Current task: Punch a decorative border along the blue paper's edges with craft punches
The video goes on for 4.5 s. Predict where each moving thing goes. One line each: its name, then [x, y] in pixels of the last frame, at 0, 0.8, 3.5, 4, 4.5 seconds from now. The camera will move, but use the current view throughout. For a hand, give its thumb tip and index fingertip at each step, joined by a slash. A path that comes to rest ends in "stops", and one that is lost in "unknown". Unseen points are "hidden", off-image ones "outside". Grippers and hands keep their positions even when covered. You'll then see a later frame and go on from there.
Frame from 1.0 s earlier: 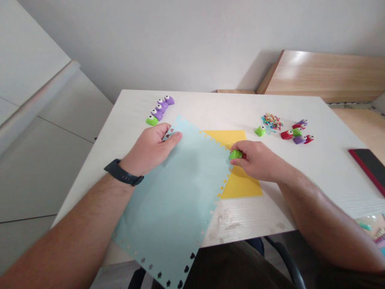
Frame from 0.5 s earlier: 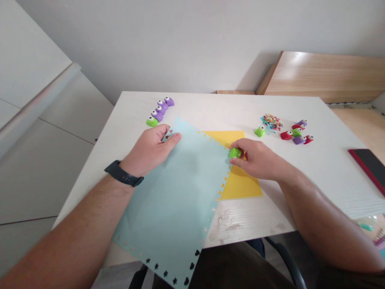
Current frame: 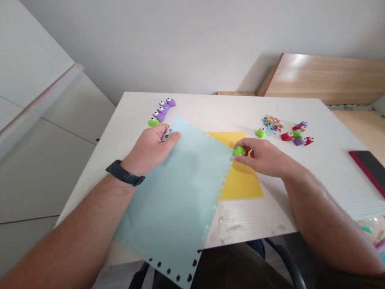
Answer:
light blue paper with punched border: [174, 199] [175, 196] hidden hidden [188, 185]
green frog-shaped craft punch: [239, 151] [241, 148] [290, 122] [292, 121] [262, 125]
right hand: [237, 157]/[235, 153] [237, 153]/[238, 151] [277, 117]/[278, 123] [281, 114]/[281, 119] [254, 126]/[257, 127]

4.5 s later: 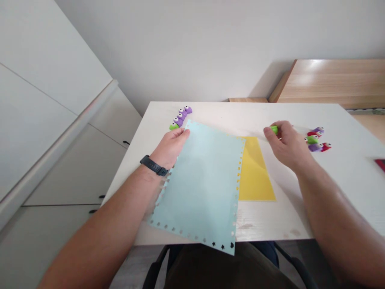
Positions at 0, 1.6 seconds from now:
light blue paper with punched border: [203, 183] [213, 152]
left hand: [192, 131]/[193, 136] [175, 119]/[186, 119]
right hand: [265, 130]/[269, 131] [249, 172]/[248, 172]

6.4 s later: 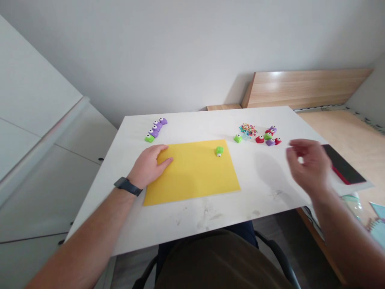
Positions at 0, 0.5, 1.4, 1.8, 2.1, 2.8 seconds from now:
green frog-shaped craft punch: [220, 151] [221, 149] [248, 144] hidden hidden hidden
yellow paper sheet: [192, 169] [192, 169] [196, 178] [198, 183] stops
right hand: [294, 152]/[298, 143] [219, 152]/[218, 148] [246, 148]/[249, 143] [240, 137]/[243, 136] [227, 148]/[227, 144] [229, 146]/[231, 147]

